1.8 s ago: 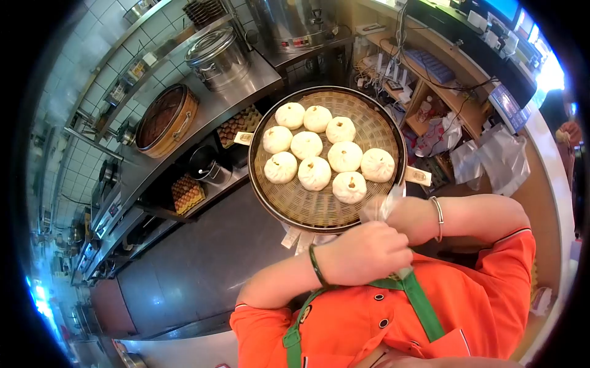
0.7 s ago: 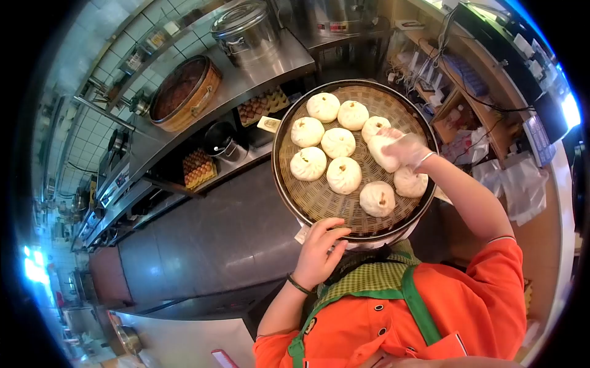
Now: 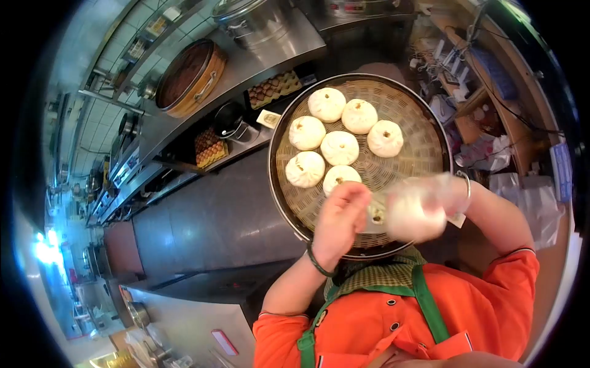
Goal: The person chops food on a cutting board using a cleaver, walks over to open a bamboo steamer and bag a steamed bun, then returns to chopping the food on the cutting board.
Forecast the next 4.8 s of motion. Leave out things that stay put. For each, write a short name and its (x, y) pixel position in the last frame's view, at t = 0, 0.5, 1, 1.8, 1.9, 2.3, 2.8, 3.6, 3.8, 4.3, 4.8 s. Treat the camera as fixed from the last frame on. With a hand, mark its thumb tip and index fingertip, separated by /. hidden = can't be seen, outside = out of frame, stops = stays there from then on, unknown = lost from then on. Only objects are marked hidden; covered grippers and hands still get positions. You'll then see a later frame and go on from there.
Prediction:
white steamed bun: (415, 215) (464, 200) hidden hidden hidden hidden hidden hidden hidden hidden hidden
clear plastic bag: (410, 204) (425, 190) hidden hidden hidden hidden hidden hidden hidden hidden hidden
woven bamboo steamer lid: (189, 77) (189, 77) (189, 77) (189, 77) (189, 77) (189, 77) (186, 79) (204, 88) (270, 80) (371, 142) (381, 150)
left hand: (367, 198)/(370, 194) (388, 222)/(384, 191) (432, 254)/(441, 222) (283, 204)/(280, 187) (283, 205)/(282, 186) (273, 187)/(275, 165) (170, 105)/(176, 112) (165, 144)/(170, 130) (191, 131)/(202, 118) (260, 133)/(273, 134) (236, 190)/(238, 192)
right hand: (421, 203)/(392, 201) (442, 190)/(459, 166) unknown

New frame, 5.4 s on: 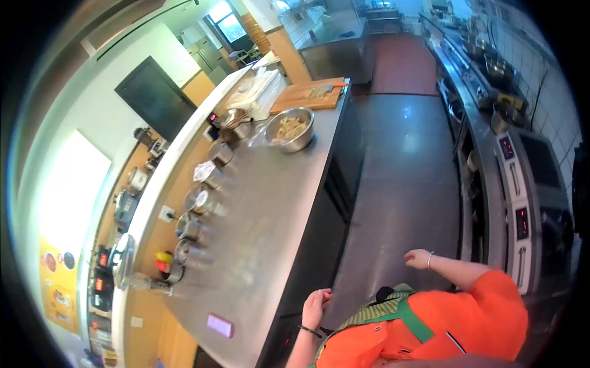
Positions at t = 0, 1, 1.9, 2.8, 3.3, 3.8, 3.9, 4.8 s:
cleaver with orange handle: (327, 88) (327, 88) (325, 90) (301, 97) (297, 99) (321, 81) (318, 83) (323, 94)
pile of chopped beige food: (316, 93) (316, 93) (312, 95) (288, 104) (283, 128) hidden hidden hidden
left hand: (317, 295)/(322, 295) (294, 129)/(291, 127) (325, 84)/(314, 84) (296, 88)/(291, 88) (269, 128)/(268, 131) (304, 86)/(298, 89) (306, 91)/(298, 93) (315, 89)/(305, 93)
right hand: (405, 266)/(405, 259) (346, 84)/(341, 80) (344, 85)/(338, 83) (323, 83)/(312, 83) (318, 83)/(308, 83) (338, 77)/(332, 74) (335, 78)/(328, 75) (342, 89)/(336, 86)

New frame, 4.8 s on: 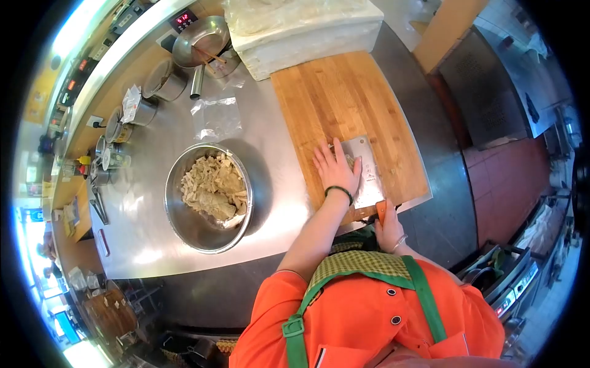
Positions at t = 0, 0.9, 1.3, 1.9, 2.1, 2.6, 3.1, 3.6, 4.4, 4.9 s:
cleaver with orange handle: (363, 172) (210, 171) (239, 157) (282, 153) (348, 121) (384, 140) (359, 159) (352, 154) (337, 139) (345, 145)
large beige chunk of food: (215, 205) (213, 211) (212, 213) (190, 202) (237, 172) (345, 164) stops
small heap of chopped beige food: (347, 162) (209, 173) hidden hidden hidden hidden hidden hidden hidden hidden
left hand: (357, 159)/(334, 141) (191, 169)/(189, 167) (211, 212)/(209, 198) (194, 203)/(189, 192) (242, 181)/(232, 162) (340, 184)/(345, 172) (346, 179)/(342, 168) (345, 177)/(342, 169) (348, 175)/(345, 167) (335, 150)/(336, 140)
right hand: (377, 222)/(388, 199) (275, 203)/(262, 172) (303, 197)/(296, 163) (331, 203)/(328, 178) (369, 179)/(370, 158) (406, 178)/(408, 167) (388, 196)/(390, 187) (379, 186)/(380, 178) (364, 172)/(367, 163) (364, 174)/(362, 161)

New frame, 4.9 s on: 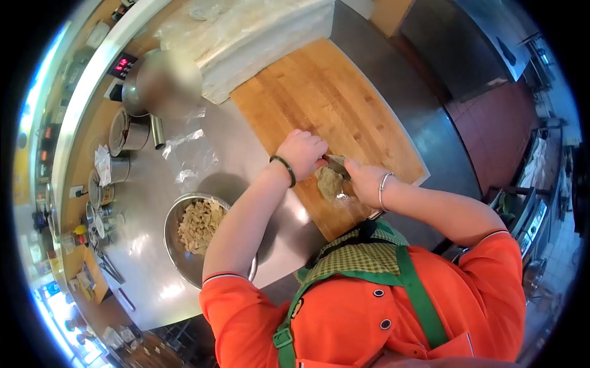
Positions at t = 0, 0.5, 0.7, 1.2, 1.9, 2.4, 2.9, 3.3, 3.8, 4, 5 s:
cleaver with orange handle: (330, 161) (329, 163) (326, 152) (334, 174) (313, 174) (321, 178) (324, 177) (311, 166) (319, 170) (321, 185) (309, 190)
large beige chunk of food: (330, 179) (330, 179) (335, 174) (331, 180) (325, 175) (325, 175) (324, 175) (320, 174) (319, 188) (323, 184) (320, 183)
left hand: (320, 164)/(319, 153) (328, 166)/(330, 156) (341, 187)/(335, 168) (330, 193)/(317, 186) (321, 182)/(311, 180) (321, 181)/(312, 181) (321, 180)/(312, 181) (320, 181)/(313, 181) (318, 209)/(316, 196) (320, 210)/(322, 199) (321, 212)/(320, 202)
right hand: (357, 182)/(352, 168) (356, 187)/(353, 174) (355, 179)/(356, 165) (371, 204)/(371, 192) (353, 198)/(348, 184) (360, 200)/(357, 187) (360, 201)/(358, 188) (345, 188)/(344, 176) (350, 189)/(349, 180) (360, 201)/(357, 193) (350, 201)/(335, 188)

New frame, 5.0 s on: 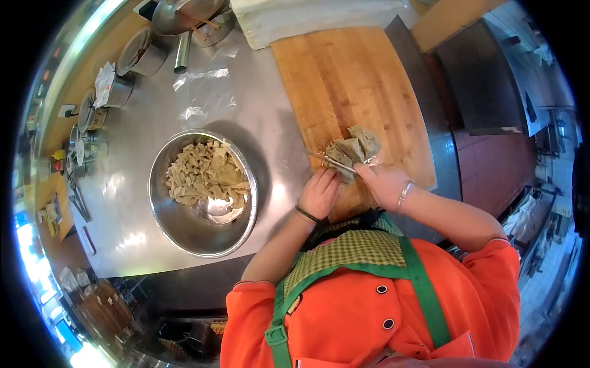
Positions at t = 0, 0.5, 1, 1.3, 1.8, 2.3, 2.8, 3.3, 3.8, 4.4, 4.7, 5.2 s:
cleaver with orange handle: (332, 162) (306, 165) (310, 165) (319, 154) (324, 171) (328, 177) (323, 179) (357, 148) (350, 168) (349, 164) (334, 163) (336, 168)
left hand: (335, 188)/(339, 177) (333, 187)/(335, 178) (334, 188)/(339, 177) (336, 188)/(337, 177) (334, 190)/(336, 180) (333, 191)/(336, 181) (334, 190)/(338, 181) (338, 180)/(345, 163) (356, 193)/(348, 179) (351, 189)/(349, 179) stops
right hand: (371, 185)/(359, 168) (354, 188)/(343, 175) (355, 184)/(346, 174) (358, 173)/(348, 159) (371, 190)/(358, 179) (377, 193)/(361, 180) (366, 191)/(352, 180) (392, 181)/(387, 166) (387, 198)/(379, 184) (387, 194)/(381, 182) (370, 191)/(364, 182) (374, 199)/(366, 184)

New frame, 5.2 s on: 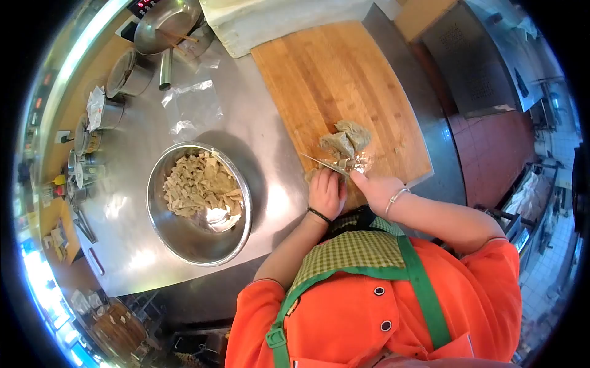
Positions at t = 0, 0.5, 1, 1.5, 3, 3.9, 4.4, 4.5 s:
cleaver with orange handle: (325, 165) (325, 166) (329, 169) (311, 167) (321, 154) (320, 172) (324, 167) (321, 178)
left hand: (342, 183)/(338, 174) (341, 185)/(338, 174) (340, 185)/(336, 176) (338, 189)/(336, 177) (338, 188)/(336, 179) (335, 197)/(332, 185) stops
right hand: (367, 192)/(357, 178) (370, 193)/(359, 179) (365, 189)/(358, 177) (352, 191)/(347, 181) (358, 186)/(348, 169) (354, 196)/(345, 184) (352, 184)/(347, 173) (360, 201)/(351, 188)

